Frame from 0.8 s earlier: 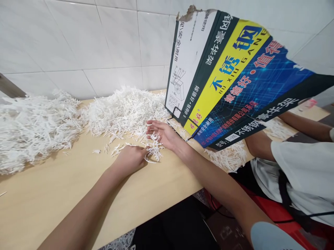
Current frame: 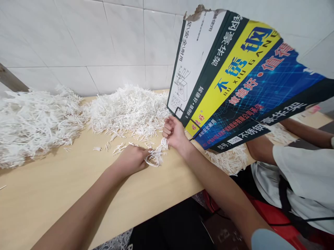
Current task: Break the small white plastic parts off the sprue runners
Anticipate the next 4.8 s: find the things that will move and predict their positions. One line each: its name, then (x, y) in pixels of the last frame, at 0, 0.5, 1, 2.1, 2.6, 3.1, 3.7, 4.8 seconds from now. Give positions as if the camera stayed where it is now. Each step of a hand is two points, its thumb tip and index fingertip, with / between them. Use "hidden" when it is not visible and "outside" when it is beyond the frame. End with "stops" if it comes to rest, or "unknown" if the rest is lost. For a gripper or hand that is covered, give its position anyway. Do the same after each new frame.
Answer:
white plastic sprue runner: (154, 155) (154, 156) (153, 151) (153, 157) (153, 149) (152, 154) (153, 158) (138, 139)
left hand: (143, 158)/(146, 159) (142, 160)/(143, 161) (143, 156)/(143, 158) (142, 160)/(145, 159) (142, 156)/(143, 157) (140, 160)/(142, 160) (141, 159)/(144, 160) (131, 147)/(135, 142)
right hand: (170, 115)/(169, 120) (147, 138)/(155, 142) (151, 129)/(155, 137) (149, 147)/(153, 149) unknown

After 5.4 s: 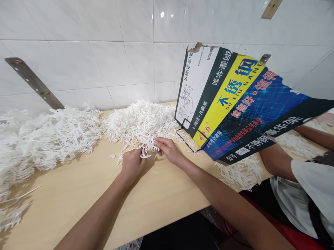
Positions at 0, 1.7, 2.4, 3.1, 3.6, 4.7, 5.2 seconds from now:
white plastic sprue runner: (146, 149) (144, 156) (140, 153) (139, 152) (141, 152) (138, 159) (138, 154)

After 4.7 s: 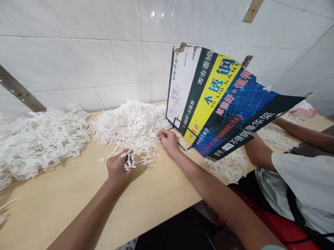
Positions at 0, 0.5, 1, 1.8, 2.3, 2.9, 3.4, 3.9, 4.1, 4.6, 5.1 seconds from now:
white plastic sprue runner: (129, 160) (129, 156) (131, 156) (150, 183) (132, 190) outside outside hidden hidden hidden hidden
left hand: (129, 160)/(134, 155) (127, 157)/(131, 153) (128, 158)/(133, 157) (148, 174)/(146, 181) (102, 201)/(119, 173) outside/(146, 227) outside unknown
right hand: (158, 133)/(156, 136) (153, 137)/(148, 141) (146, 141)/(147, 145) (166, 123)/(168, 133) (159, 130)/(155, 128) (160, 134)/(156, 137) (159, 135)/(156, 139) (159, 135)/(156, 138) (160, 134)/(158, 138) (159, 135)/(157, 140) (158, 136)/(156, 141)

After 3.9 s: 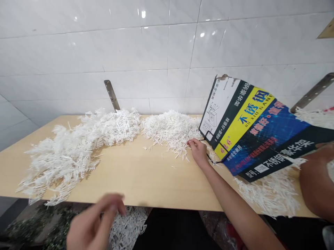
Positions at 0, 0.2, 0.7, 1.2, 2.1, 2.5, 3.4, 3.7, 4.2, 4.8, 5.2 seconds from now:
white plastic sprue runner: hidden hidden hidden (114, 98) (163, 177) (160, 176) (152, 172) (150, 177) (138, 172) (141, 168) (140, 168)
right hand: (190, 141)/(187, 143) (192, 141)/(189, 143) (190, 141)/(188, 145) (190, 141)/(187, 146) (173, 159)/(171, 159) (170, 173)/(167, 171) (174, 165)/(174, 168) (167, 170)/(167, 169) (160, 179)/(159, 170) (168, 162)/(165, 163) (165, 166)/(161, 159)

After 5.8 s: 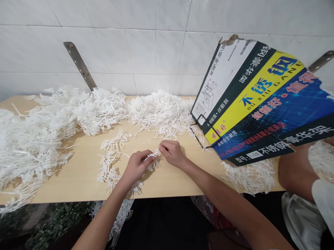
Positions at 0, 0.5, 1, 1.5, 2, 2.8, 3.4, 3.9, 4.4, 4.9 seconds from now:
white plastic sprue runner: (123, 160) (125, 160) (125, 160) (124, 160) (124, 160) (125, 160) (125, 160) (126, 158) (126, 154) (135, 156)
left hand: (155, 157)/(153, 162) (153, 153)/(151, 159) (153, 157)/(150, 164) (154, 156)/(148, 163) (155, 156)/(151, 162) (154, 156)/(150, 164) (155, 157)/(150, 165) (155, 156)/(150, 164) (165, 162)/(159, 154) (129, 238)/(139, 227)
right hand: (160, 145)/(163, 152) (158, 144)/(153, 138) (174, 129)/(171, 135) (163, 139)/(161, 144) (152, 152)/(151, 152) (169, 203)/(160, 200) outside (143, 244)/(143, 242) (144, 226)/(148, 220) (145, 228)/(149, 221)

